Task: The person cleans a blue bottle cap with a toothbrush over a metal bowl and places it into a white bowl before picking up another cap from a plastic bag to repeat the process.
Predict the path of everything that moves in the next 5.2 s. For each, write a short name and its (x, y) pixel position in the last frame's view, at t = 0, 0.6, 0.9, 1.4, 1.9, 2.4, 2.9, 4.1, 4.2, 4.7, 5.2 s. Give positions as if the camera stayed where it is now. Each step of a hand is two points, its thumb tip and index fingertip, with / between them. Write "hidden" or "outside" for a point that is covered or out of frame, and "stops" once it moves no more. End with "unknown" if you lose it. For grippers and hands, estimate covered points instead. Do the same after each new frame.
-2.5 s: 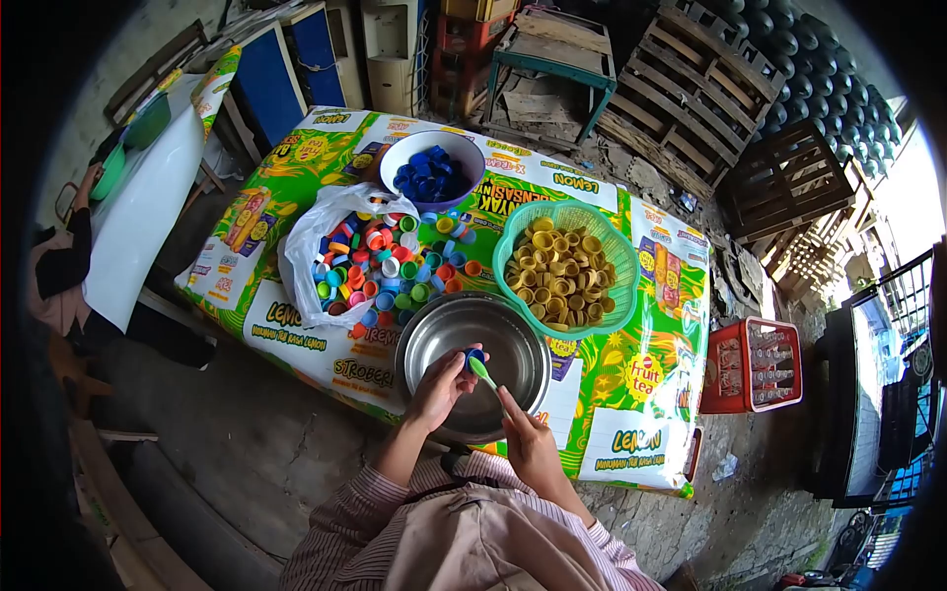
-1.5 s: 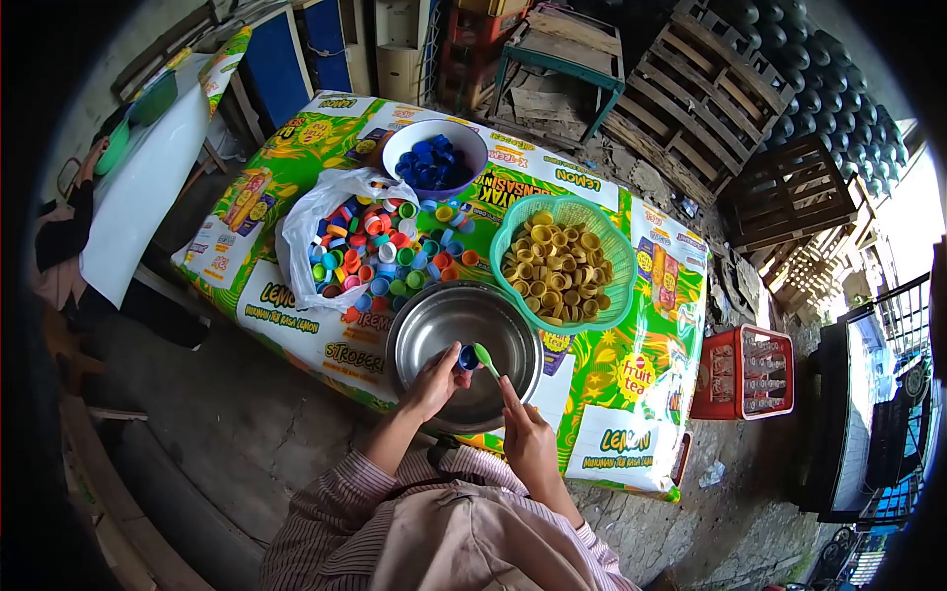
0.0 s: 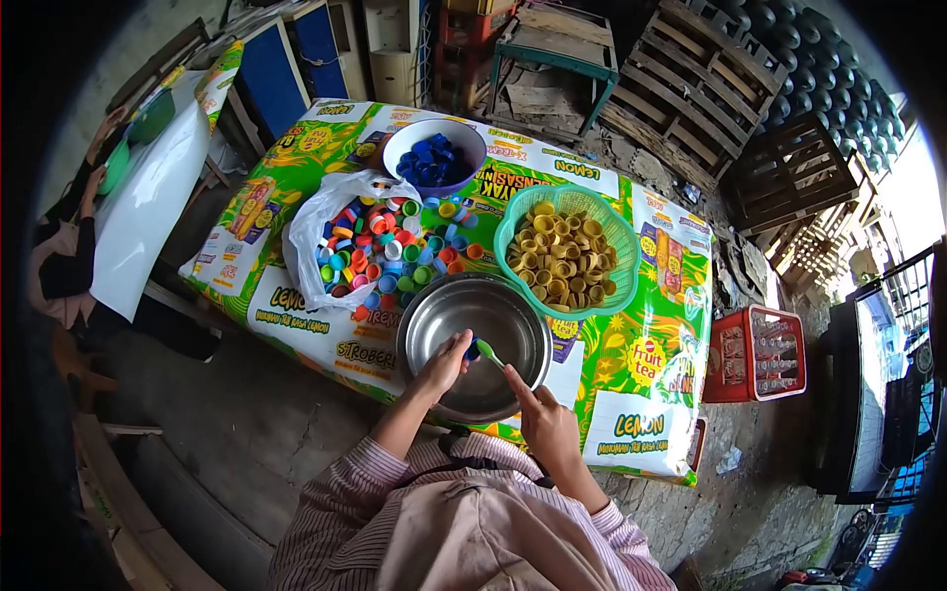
green toothbrush: (497, 362) (511, 351) (512, 351) (503, 351) (525, 365) (527, 369) (525, 361) (490, 352) (490, 351) (483, 351) (493, 359)
blue bottle cap: (472, 350) (475, 341) (478, 335) (492, 320) (474, 334) (472, 343) (454, 268) hidden hidden hidden hidden
left hand: (467, 330)/(474, 347) (468, 320)/(479, 338) (468, 314)/(482, 335) (486, 315)/(492, 322) (474, 343)/(474, 308) (476, 356)/(479, 322) (449, 270)/(456, 256) (320, 303)/(306, 259) (314, 297)/(295, 252) (311, 291)/(293, 261) (315, 293)/(295, 261)
right hand: (525, 408)/(510, 367) (528, 394)/(520, 361) (523, 397)/(520, 358) (510, 397)/(516, 356) (535, 407)/(535, 369) (533, 412)/(537, 375) (526, 405)/(532, 370) (497, 395)/(502, 360) (495, 395)/(501, 358) (490, 396)/(494, 359) (504, 400)/(505, 360)

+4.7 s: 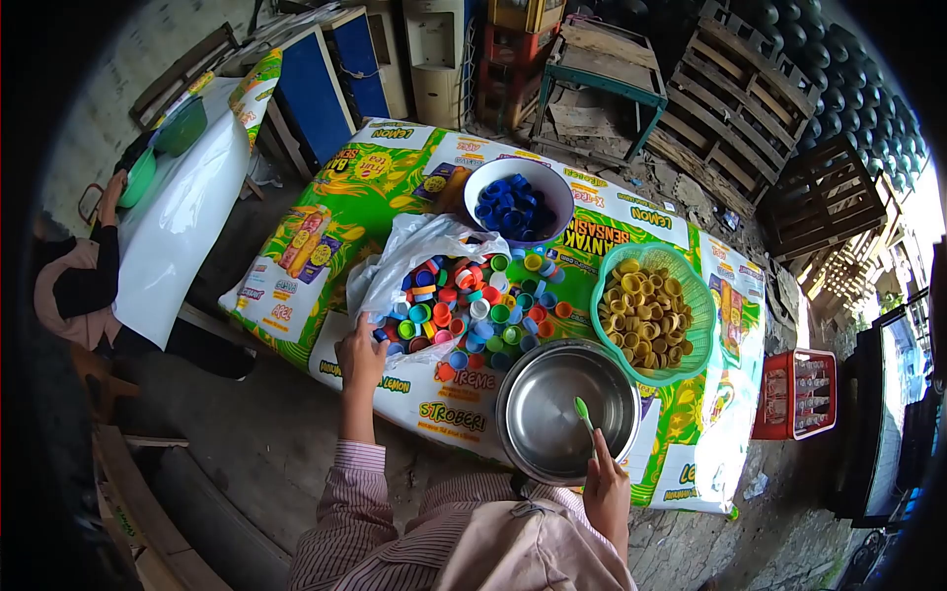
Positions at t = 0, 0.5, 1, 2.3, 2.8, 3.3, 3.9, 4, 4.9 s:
green toothbrush: (589, 424) (598, 433) (612, 442) (621, 436) (635, 445) (631, 439) (616, 435) (622, 433) (624, 431)
blue bottle cap: (380, 335) (385, 341) (383, 347) (556, 400) (556, 403) (576, 412) (588, 424) stops
left hand: (387, 345)/(366, 313) (391, 347)/(368, 313) (392, 353)/(368, 318) (557, 416)/(564, 391) (554, 411)/(566, 394) (579, 426)/(577, 401) (595, 438)/(576, 391) (594, 440)/(576, 392) (597, 442)/(568, 380)
right hand: (593, 466)/(600, 433) (606, 468)/(612, 435) (621, 477)/(623, 446) (631, 475)/(635, 442) (638, 480)/(647, 449) (635, 475)/(643, 443) (619, 470)/(626, 442) (625, 467)/(634, 437) (625, 465)/(636, 436)

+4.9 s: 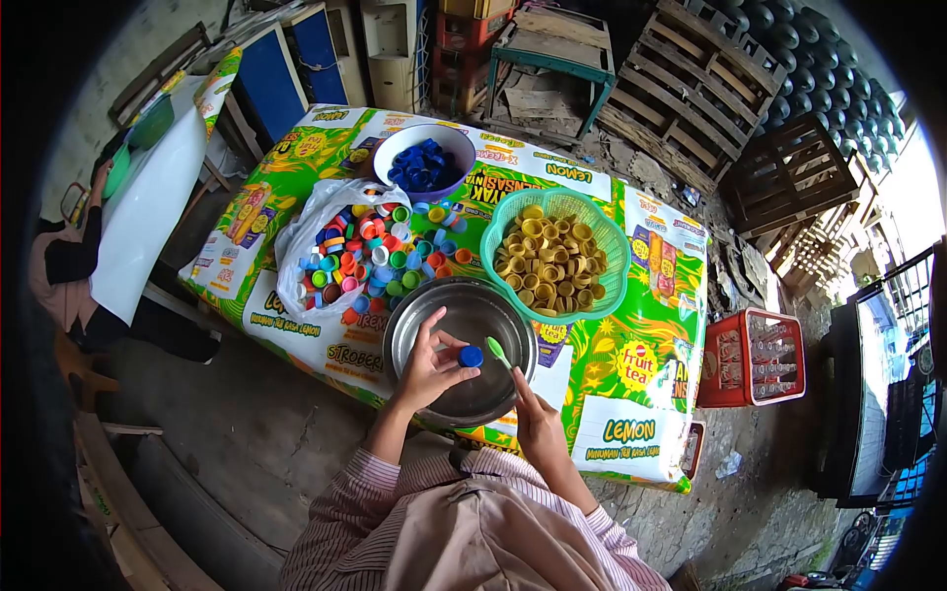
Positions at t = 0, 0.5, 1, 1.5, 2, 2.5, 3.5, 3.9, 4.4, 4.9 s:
green toothbrush: (506, 365) (486, 377) (498, 359) (492, 367) (493, 373) (506, 366) (497, 371) stops
left hand: (474, 373)/(443, 309) (475, 374)/(453, 308) (462, 361)/(468, 338) (456, 357)/(461, 341) (451, 356)/(454, 343) (455, 358)/(462, 341) (456, 356)/(459, 348) (454, 354)/(464, 343) stops

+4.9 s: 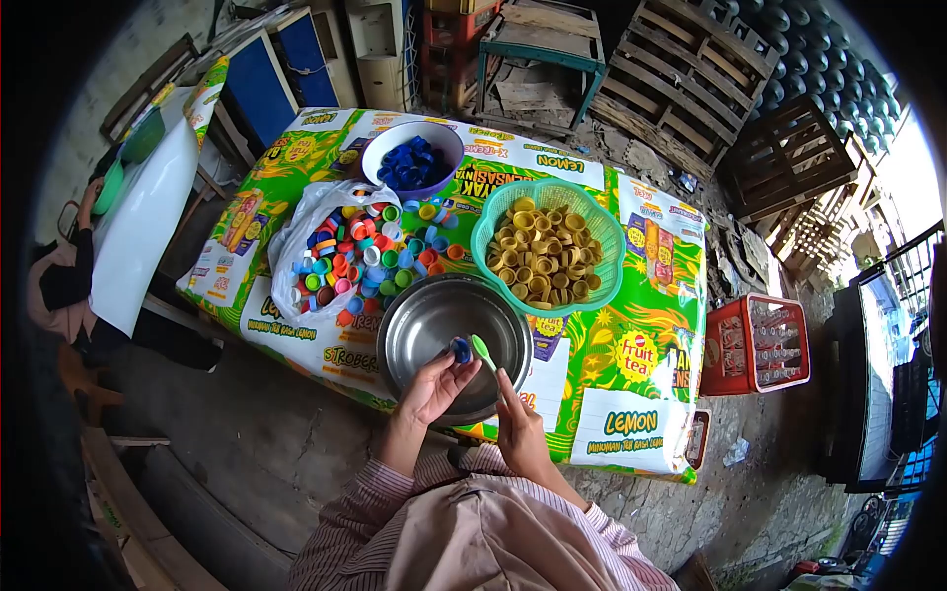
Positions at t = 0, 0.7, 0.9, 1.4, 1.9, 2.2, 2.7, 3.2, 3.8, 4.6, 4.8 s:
green toothbrush: (491, 365) (481, 370) (487, 365) (487, 364) (498, 360) (484, 363) (476, 369) (482, 368) (484, 363) (509, 386) (516, 369)
blue bottle cap: (460, 350) (456, 354) (457, 351) (459, 350) (462, 349) (459, 346) (458, 346) (460, 355) (461, 350) (478, 378) (479, 364)
left hand: (447, 351)/(459, 341) (446, 353)/(459, 347) (443, 353)/(457, 345) (446, 352)/(457, 337) (444, 343)/(470, 340) (442, 336)/(460, 338) (441, 329)/(463, 342) (449, 335)/(458, 355) (441, 346)/(464, 343) (469, 355)/(483, 370) (465, 347)/(484, 359)
right hand: (499, 408)/(504, 370) (496, 410)/(500, 372) (497, 410)/(500, 372) (499, 409)/(502, 367) (503, 404)/(507, 366) (503, 403)/(497, 365) (497, 407)/(490, 371) (508, 407)/(497, 370) (497, 409)/(498, 369) (556, 416)/(522, 386) (544, 410)/(526, 376)

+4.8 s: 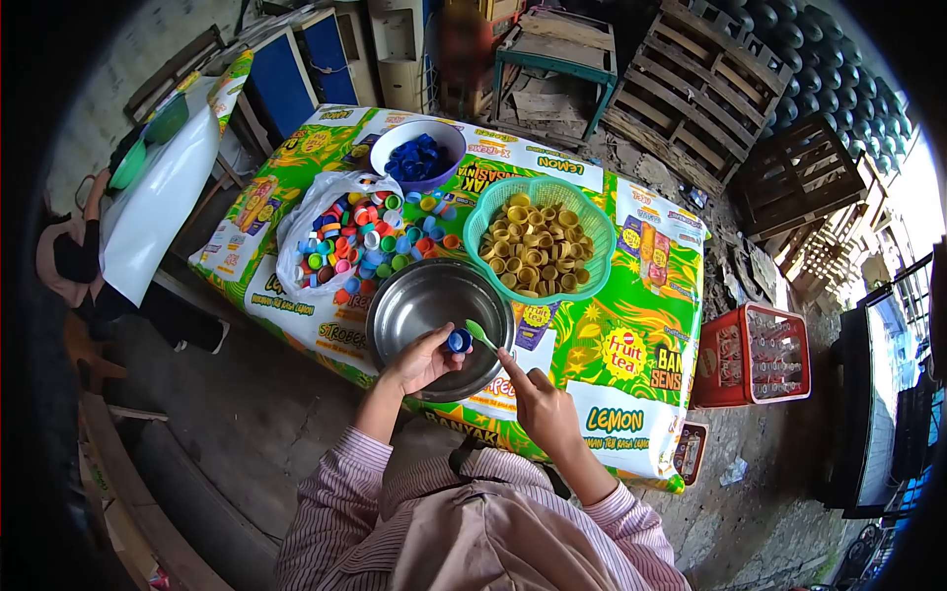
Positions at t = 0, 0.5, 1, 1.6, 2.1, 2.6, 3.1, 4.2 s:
green toothbrush: (491, 346) (466, 326) (475, 331) (474, 346) (465, 334) (455, 341) (453, 338) (502, 354)
blue bottle cap: (459, 341) (447, 316) (435, 323) (427, 322) hidden hidden hidden hidden
blue bottle cap: hidden hidden hidden hidden hidden hidden (329, 228) (436, 328)
left hand: (446, 323)/(463, 337) (424, 309)/(445, 308) (432, 322)/(435, 314) (430, 331)/(433, 310) (412, 153)/(379, 130) (327, 226)/(323, 220) (335, 231)/(327, 222) (438, 340)/(446, 295)
right hand: (518, 391)/(499, 351) (480, 372)/(475, 334) (478, 373)/(480, 337) (485, 389)/(486, 353) (469, 375)/(472, 339) (465, 381)/(464, 343) (464, 378)/(461, 338) (515, 397)/(515, 359)

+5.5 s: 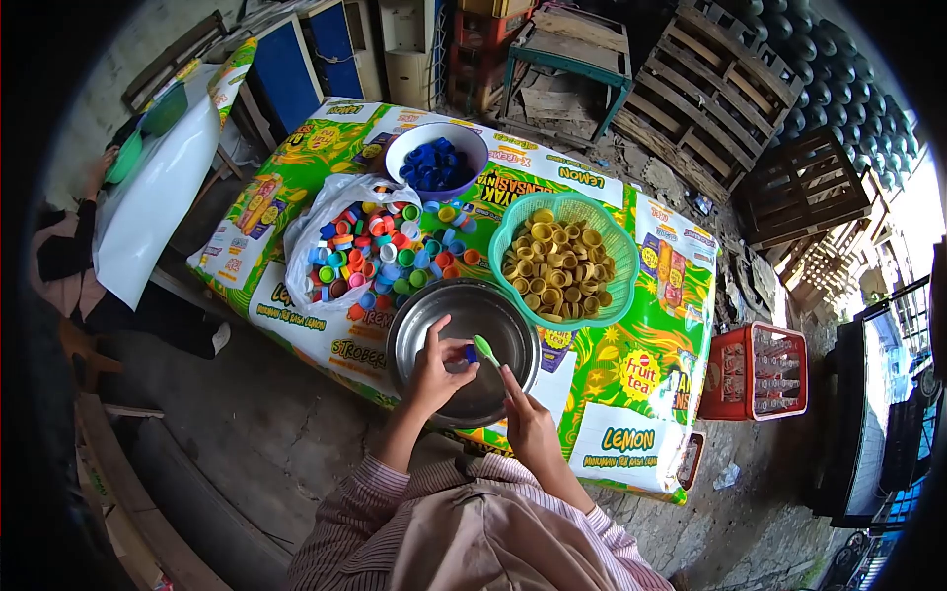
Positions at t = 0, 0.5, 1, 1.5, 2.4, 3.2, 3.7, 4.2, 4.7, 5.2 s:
left hand: (475, 366)/(450, 318) (476, 366)/(452, 315) (470, 358)/(470, 325) (464, 347)/(475, 326) (455, 346)/(472, 338) (450, 344)/(463, 345) (446, 339)/(464, 336) (452, 347)/(457, 352) (457, 353)/(464, 344) (457, 349)/(469, 343)

